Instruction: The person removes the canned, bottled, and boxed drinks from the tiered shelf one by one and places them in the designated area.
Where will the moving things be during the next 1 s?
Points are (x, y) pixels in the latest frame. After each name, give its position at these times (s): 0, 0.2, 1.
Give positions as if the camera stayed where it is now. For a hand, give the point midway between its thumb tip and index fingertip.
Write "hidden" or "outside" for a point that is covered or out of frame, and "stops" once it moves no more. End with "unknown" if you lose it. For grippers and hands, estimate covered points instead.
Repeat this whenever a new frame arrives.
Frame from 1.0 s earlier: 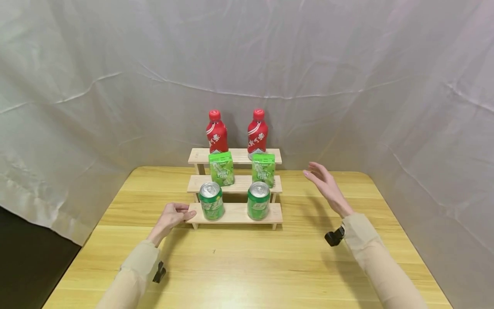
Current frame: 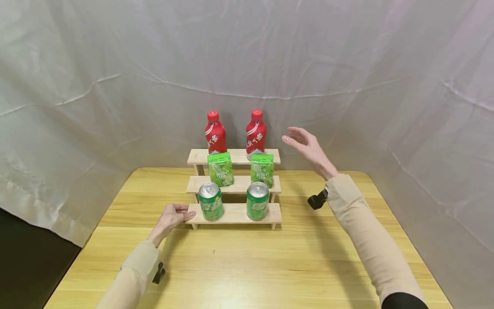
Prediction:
right hand: (288, 134) (285, 130) (274, 117)

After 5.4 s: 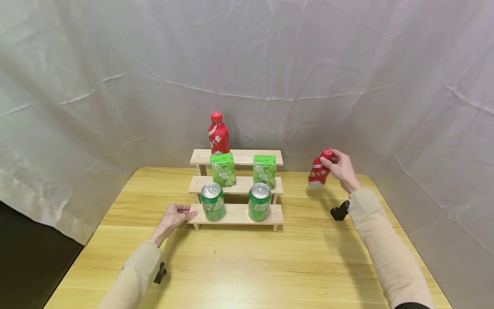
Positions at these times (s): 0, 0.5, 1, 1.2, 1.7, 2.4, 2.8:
red drink bottle: (320, 169) (321, 178) (322, 183) stops
right hand: (323, 154) (325, 163) (326, 168) (326, 170) (324, 160) (305, 142) (286, 134)

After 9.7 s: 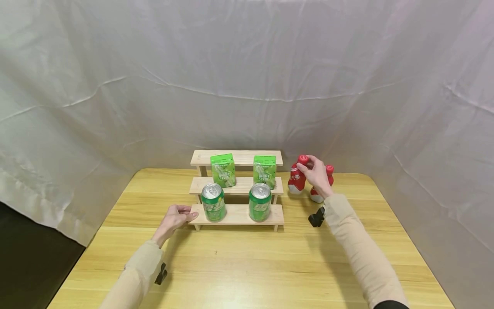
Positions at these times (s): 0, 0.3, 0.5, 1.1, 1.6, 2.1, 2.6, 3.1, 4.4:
right hand: (301, 160) (302, 165) (302, 167) (301, 167) (299, 157) (294, 152) (284, 151) (274, 155) (267, 161)

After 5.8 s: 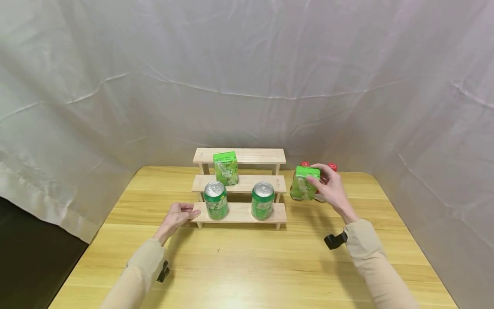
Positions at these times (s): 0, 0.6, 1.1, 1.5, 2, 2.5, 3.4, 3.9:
green drink carton: (305, 184) (328, 199) (331, 204) (336, 205) stops
right hand: (310, 172) (331, 187) (333, 193) (342, 195) (341, 194) (341, 187) (307, 158) (280, 148)

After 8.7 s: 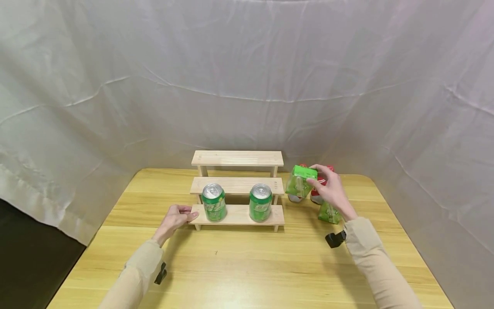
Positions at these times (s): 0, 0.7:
green drink carton: (301, 182) (301, 197)
right hand: (310, 175) (307, 189)

